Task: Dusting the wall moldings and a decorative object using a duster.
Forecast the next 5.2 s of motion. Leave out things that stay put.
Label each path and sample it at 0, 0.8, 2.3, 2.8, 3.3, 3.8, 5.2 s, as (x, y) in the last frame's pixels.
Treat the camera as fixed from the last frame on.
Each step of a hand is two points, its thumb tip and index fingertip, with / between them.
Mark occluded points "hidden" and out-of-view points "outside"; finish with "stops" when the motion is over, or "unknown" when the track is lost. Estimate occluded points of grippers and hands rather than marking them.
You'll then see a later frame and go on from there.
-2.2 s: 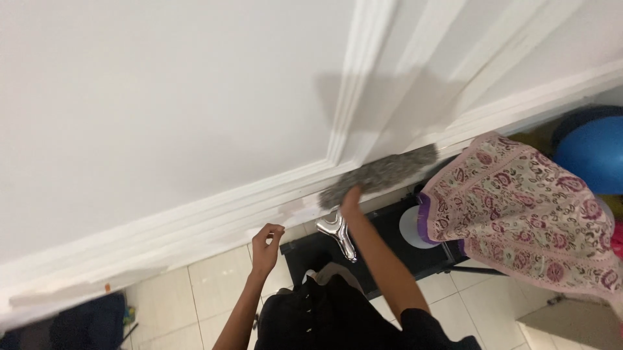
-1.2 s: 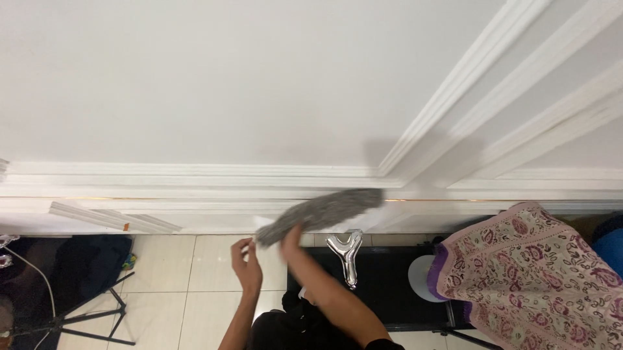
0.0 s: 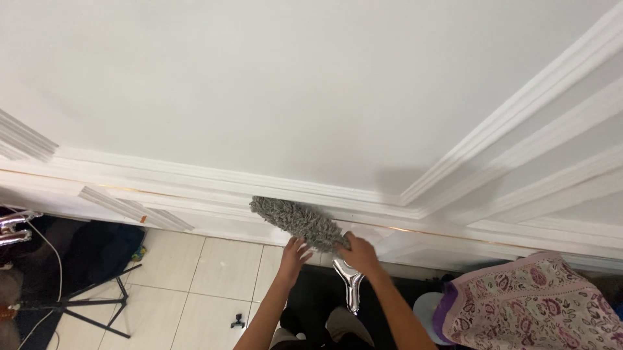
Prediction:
gray fluffy duster: (298, 221) (296, 215) (300, 223) (304, 221) (206, 214) (175, 214) (214, 201)
left hand: (301, 239)/(296, 237) (315, 245)/(320, 241) (351, 231)/(357, 229) (376, 241)/(377, 237) (231, 223)/(257, 235) (196, 230)/(220, 241) (239, 209)/(259, 200)
right hand: (334, 249)/(344, 242) (344, 234)/(348, 221) (358, 245)/(356, 227) (344, 235)/(342, 226) (282, 223)/(280, 220) (255, 206)/(254, 204) (256, 192)/(257, 193)

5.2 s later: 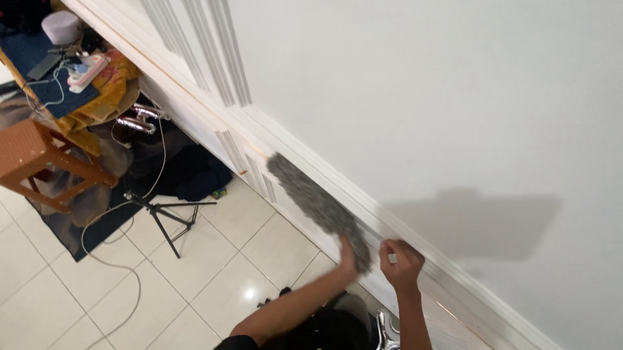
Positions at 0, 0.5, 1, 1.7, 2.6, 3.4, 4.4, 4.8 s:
gray fluffy duster: (318, 206) (273, 161) (235, 131) (195, 89) (184, 75) (189, 67) (184, 119) (184, 125)
left hand: (337, 228)/(357, 228) (292, 185)/(314, 198) (254, 151)/(273, 163) (209, 110)/(225, 121) (212, 113)/(226, 122) (174, 102)/(177, 111) (169, 111)/(171, 121) (172, 113)/(176, 121)
right hand: (383, 242)/(384, 243) (386, 242)/(385, 246) (339, 215)/(337, 221) (193, 135)/(197, 136) (186, 98)/(207, 97) (206, 103)/(217, 98) (192, 151)/(206, 150) (201, 117)/(209, 117)

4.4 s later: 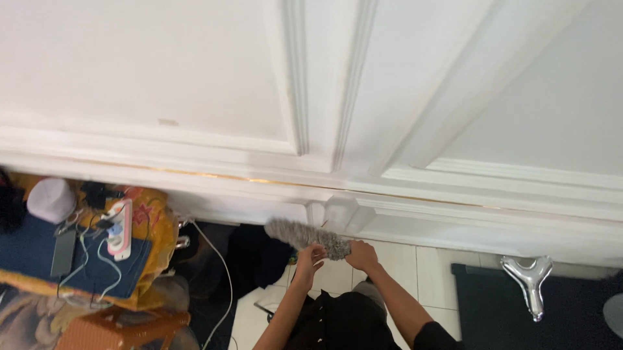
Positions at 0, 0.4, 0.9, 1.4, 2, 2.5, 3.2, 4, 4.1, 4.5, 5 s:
gray fluffy duster: (308, 236) (346, 243) (351, 175) (344, 194) (339, 182) (420, 120) (455, 118) (402, 174) (394, 195) (376, 215) (380, 194)
left hand: (314, 241)/(321, 249) (314, 240)/(322, 244) (303, 231)/(311, 236) (317, 240)/(324, 248) (319, 242)/(324, 250) (324, 133)/(318, 120) (341, 111)/(351, 90) (329, 111)/(331, 94) (322, 116)/(327, 105) (394, 184)/(403, 177) (401, 173)/(390, 146)
right hand: (349, 258)/(351, 247) (357, 223)/(360, 217) (336, 205)/(342, 197) (332, 222)/(340, 214) (320, 214)/(338, 209) (371, 181)/(367, 174) (402, 174)/(401, 166) (372, 204)/(381, 188) (369, 211)/(380, 194) (358, 228)/(371, 209) (359, 223)/(361, 205)

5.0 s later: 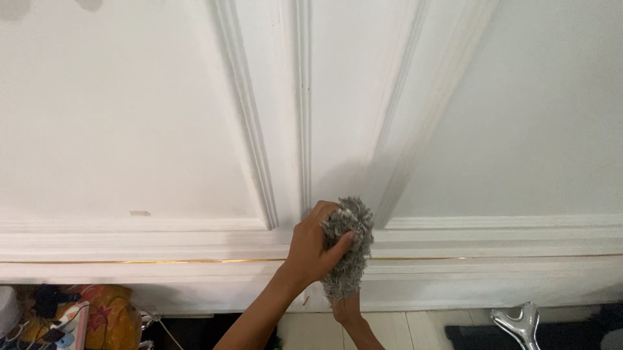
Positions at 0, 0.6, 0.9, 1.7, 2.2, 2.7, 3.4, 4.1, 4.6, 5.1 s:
gray fluffy duster: (348, 251) (351, 240) (352, 245) (334, 207) (338, 199) (325, 232) (330, 186) (326, 194) (369, 249) (363, 262)
left hand: (353, 233)/(342, 210) (341, 213)/(343, 202) (352, 215)/(354, 207) (339, 208)/(314, 176) (309, 190)/(309, 180) (317, 204)/(311, 179) (311, 210)/(310, 185) (310, 207)/(308, 183) (313, 203)/(311, 181) (310, 189)/(299, 177)
right hand: (337, 282)/(337, 262) (339, 271)/(337, 253) (345, 275)/(340, 262) (332, 255)/(328, 258) (336, 246)/(335, 256) (318, 255)/(314, 259) (313, 234)/(311, 231) (312, 238)/(315, 232) (357, 273)/(352, 271) (363, 291)/(359, 297)

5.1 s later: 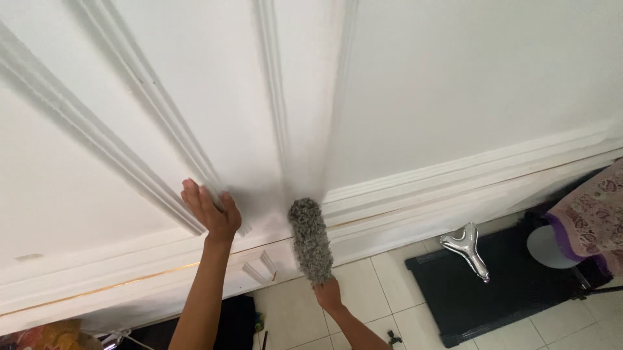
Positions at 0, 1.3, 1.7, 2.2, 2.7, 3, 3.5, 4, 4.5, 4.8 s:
gray fluffy duster: (311, 241) (455, 219) (437, 333) outside outside outside outside outside outside outside
left hand: (222, 193)/(202, 186) (344, 254)/(319, 248) (396, 308)/(394, 305) (453, 327)/(451, 328) outside outside outside outside outside outside
right hand: (314, 270)/(312, 275) (410, 241)/(408, 239) outside outside outside outside outside outside outside outside

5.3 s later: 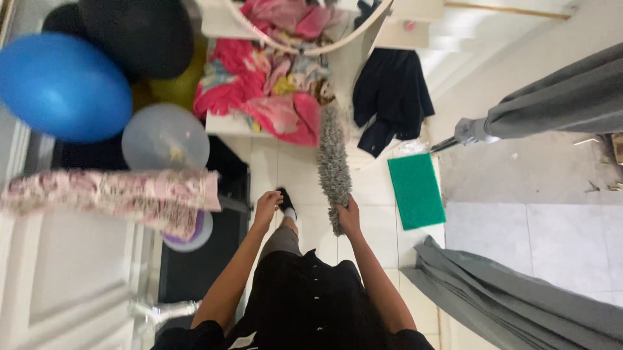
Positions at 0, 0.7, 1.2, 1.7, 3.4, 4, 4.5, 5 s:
gray fluffy duster: (334, 165) (326, 104) (326, 101) (325, 113) outside stops
pink and yellow cartoon blanket: (263, 93) (274, 101) (250, 101) (249, 107) hidden hidden hidden (302, 15)
left hand: (277, 192)/(281, 192) (274, 112)/(267, 123) (232, 131)/(240, 122) (245, 144)/(240, 130) unknown
right hand: (337, 204)/(338, 192) (340, 155)/(349, 144) (329, 154)/(337, 143) (324, 151)/(337, 144) unknown

